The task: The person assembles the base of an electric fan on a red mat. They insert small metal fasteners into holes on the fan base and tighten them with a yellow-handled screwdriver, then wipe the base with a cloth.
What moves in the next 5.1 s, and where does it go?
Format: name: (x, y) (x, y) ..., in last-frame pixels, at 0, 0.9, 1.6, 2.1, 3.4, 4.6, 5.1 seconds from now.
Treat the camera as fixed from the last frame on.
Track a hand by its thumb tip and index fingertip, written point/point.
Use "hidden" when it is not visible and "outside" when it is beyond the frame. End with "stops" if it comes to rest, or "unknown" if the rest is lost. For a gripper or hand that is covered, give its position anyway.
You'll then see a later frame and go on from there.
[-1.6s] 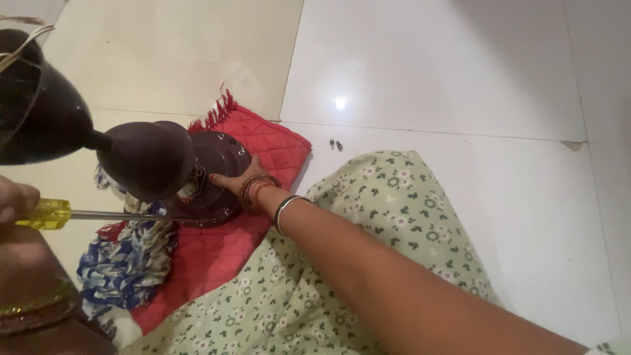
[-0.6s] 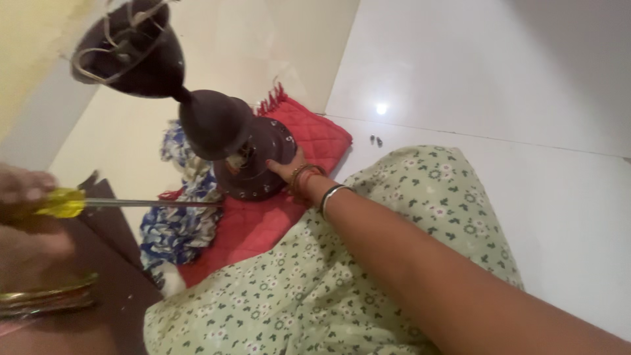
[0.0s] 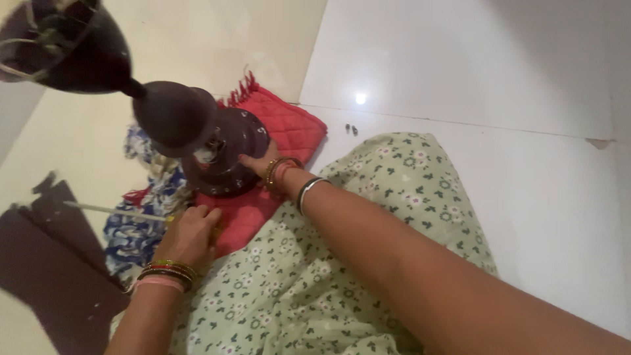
yellow-handled screwdriver: (148, 216) (193, 237) stops
small metal screw: (348, 128) (348, 128) (348, 128) (348, 128) (348, 128) (257, 145) (241, 148)
left hand: (212, 239)/(218, 219) (199, 210)/(195, 195) (202, 189)/(190, 180) (200, 188)/(186, 180) (227, 168)/(226, 163) (222, 161)/(222, 156) (230, 156)/(232, 143)
right hand: (238, 158)/(267, 138) (268, 144)/(273, 138) (259, 171)/(280, 146) (239, 185)/(271, 161) (299, 121)/(298, 118) (256, 148)/(255, 141) (244, 147)/(240, 139)

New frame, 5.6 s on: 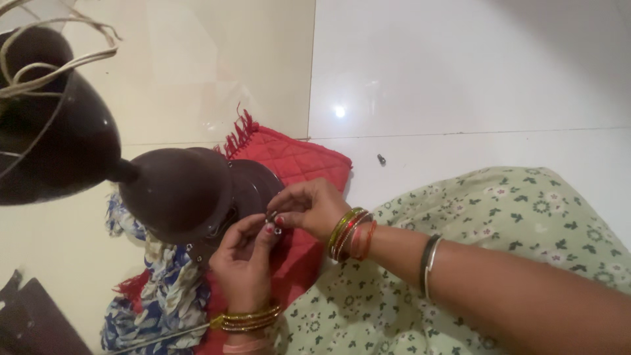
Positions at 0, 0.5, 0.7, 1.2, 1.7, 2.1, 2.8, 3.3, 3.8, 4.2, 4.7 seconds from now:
small metal screw: (271, 218) (274, 223) (278, 223) (281, 222) (283, 223) (265, 220) (282, 218) (285, 224) (312, 227) (296, 223) (295, 224)
left hand: (269, 228)/(264, 218) (266, 231)/(264, 222) (267, 229)/(265, 221) (266, 231)/(263, 222) (269, 230)/(265, 221) (251, 229)/(249, 224) (267, 228)/(261, 216) (268, 229)/(267, 223) (288, 245)/(296, 229) (271, 232)/(267, 225) (262, 226)/(262, 225)
right hand: (278, 219)/(271, 208) (275, 223)/(271, 222) (275, 223)/(272, 222) (280, 225)/(274, 218) (278, 221)/(271, 216) (285, 211)/(281, 206) (278, 207)/(278, 219) (265, 218)/(274, 229) (274, 221)/(283, 236) (273, 212)/(277, 227) (273, 223)/(277, 226)

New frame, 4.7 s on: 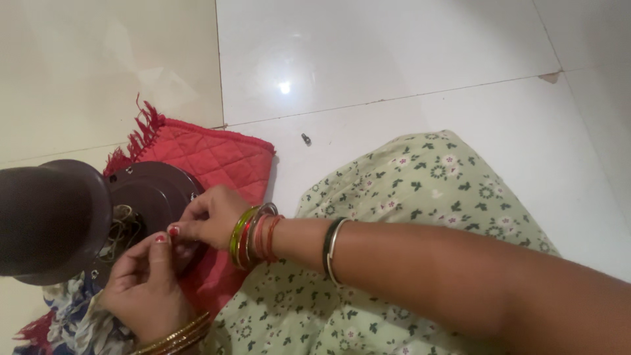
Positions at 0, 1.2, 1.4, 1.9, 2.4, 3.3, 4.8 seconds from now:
small metal screw: (169, 235) (176, 235) (173, 238) (169, 238) (171, 236) (186, 222) (152, 228)
left hand: (159, 237)/(162, 236) (163, 236)/(173, 233) (162, 241)/(173, 243) (151, 242)/(163, 236) (162, 238)/(172, 234) (178, 231)/(178, 227) (154, 236)/(146, 226)
right hand: (174, 231)/(185, 232) (177, 224)/(183, 226) (181, 233)/(180, 233) (180, 228)/(173, 228) (177, 233)/(180, 225) (185, 208)/(199, 231) (221, 178)/(209, 185)

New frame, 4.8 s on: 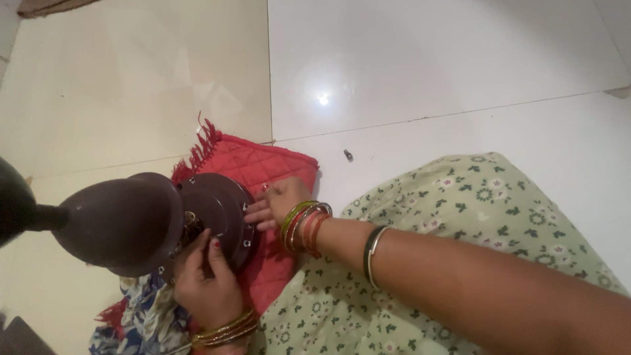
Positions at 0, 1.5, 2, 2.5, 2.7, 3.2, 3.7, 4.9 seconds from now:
small metal screw: (212, 234) (225, 218) stops
left hand: (213, 241)/(206, 231) (225, 227)/(217, 217) (227, 226)/(220, 218) stops
right hand: (268, 190)/(257, 196) (244, 212)/(238, 205) (240, 218)/(234, 209) (239, 216)/(239, 215) (240, 221)/(237, 216) (238, 223)/(235, 217) (238, 219)/(226, 208) (234, 219)/(236, 221)

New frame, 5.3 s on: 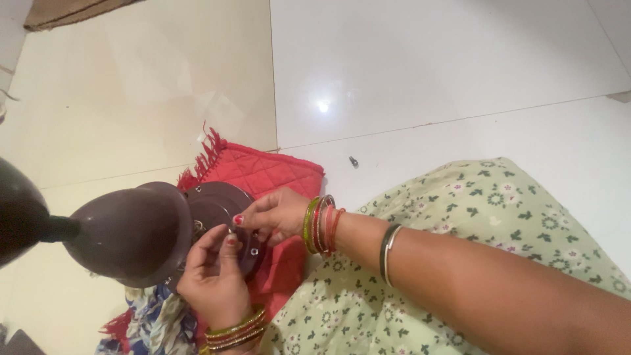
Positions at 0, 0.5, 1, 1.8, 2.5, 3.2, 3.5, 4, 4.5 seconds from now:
blue and white patterned cloth: (160, 320) (160, 320) (160, 320) (160, 320) (160, 320) (160, 320) (160, 320) (160, 320) (141, 315)
small metal screw: (231, 230) (233, 227) (232, 228) (238, 228) (250, 233) (235, 224) (246, 223) (243, 238) (244, 237)
left hand: (231, 236)/(225, 227) (230, 235)/(224, 226) (229, 238)/(222, 228) (234, 238)/(224, 229) (247, 238)/(241, 229) (232, 231)/(226, 223) (239, 235)/(236, 225) (159, 301)/(158, 298) (124, 328)/(124, 330)
right hand: (240, 220)/(244, 225) (242, 232)/(236, 223) (240, 233)/(236, 226) (246, 212)/(247, 216) (262, 230)/(263, 226) (263, 238)/(259, 219) (254, 216)/(254, 226) (248, 241)/(245, 234) (251, 237)/(244, 230)

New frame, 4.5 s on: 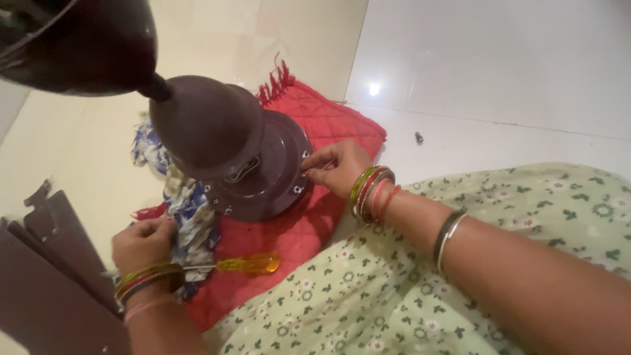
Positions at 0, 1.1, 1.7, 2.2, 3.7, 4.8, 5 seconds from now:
blue and white patterned cloth: (185, 217) (215, 239) (248, 254) (269, 240) (250, 223) (238, 227) (236, 231)
small metal screw: (304, 172) (299, 185) (285, 187) (290, 189) hidden hidden hidden
left hand: (170, 222)/(169, 224) (216, 245)/(206, 247) (267, 215)/(264, 226) (286, 219)/(289, 217) (322, 192)/(321, 179) (318, 190)/(312, 189) (321, 189)/(325, 191)
right hand: (311, 174)/(305, 165) (299, 174)/(307, 181) (292, 188)/(282, 185) (292, 189)/(292, 202) (307, 162)/(324, 181) (306, 163)/(322, 186) (307, 166)/(322, 187)

